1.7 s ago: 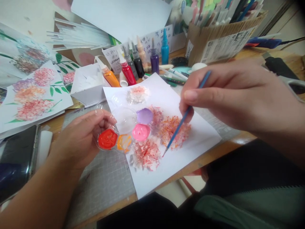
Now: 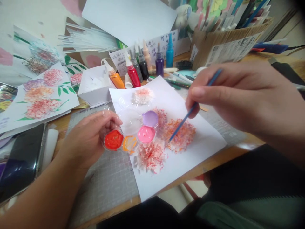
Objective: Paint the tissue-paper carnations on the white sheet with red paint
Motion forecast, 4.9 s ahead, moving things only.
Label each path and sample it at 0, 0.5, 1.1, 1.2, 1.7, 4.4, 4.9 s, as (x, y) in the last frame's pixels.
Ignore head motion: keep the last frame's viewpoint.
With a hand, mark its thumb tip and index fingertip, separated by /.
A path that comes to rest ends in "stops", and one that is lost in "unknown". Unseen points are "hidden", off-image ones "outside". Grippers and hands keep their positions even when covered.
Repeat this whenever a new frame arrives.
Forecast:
thin blue paintbrush: (193, 108) (194, 109) (193, 108) (196, 103) (187, 112) hidden hidden
left hand: (113, 115)/(118, 123) (112, 115)/(118, 123) (113, 116)/(118, 123) (114, 116)/(118, 123) (114, 117)/(118, 124) (107, 111)/(113, 121) (109, 110)/(117, 122)
right hand: (185, 91)/(192, 108) (185, 91)/(193, 108) (187, 88)/(193, 103) (191, 83)/(196, 99) (186, 93)/(182, 108) unknown

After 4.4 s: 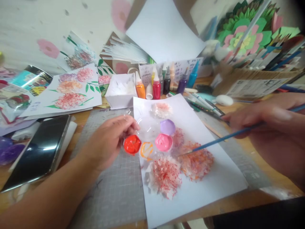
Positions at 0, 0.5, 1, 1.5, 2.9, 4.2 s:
thin blue paintbrush: hidden hidden hidden (222, 138) (233, 135) (225, 138)

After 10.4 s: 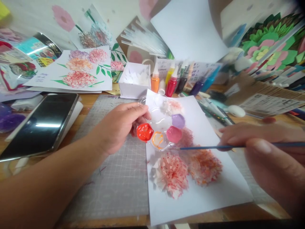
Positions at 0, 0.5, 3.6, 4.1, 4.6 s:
thin blue paintbrush: (238, 146) (235, 149) (219, 146) (220, 144) (221, 142)
right hand: (245, 151)/(230, 145) (249, 145)/(228, 135) (227, 143)/(216, 140) (228, 139)/(218, 136) (232, 139)/(220, 138)

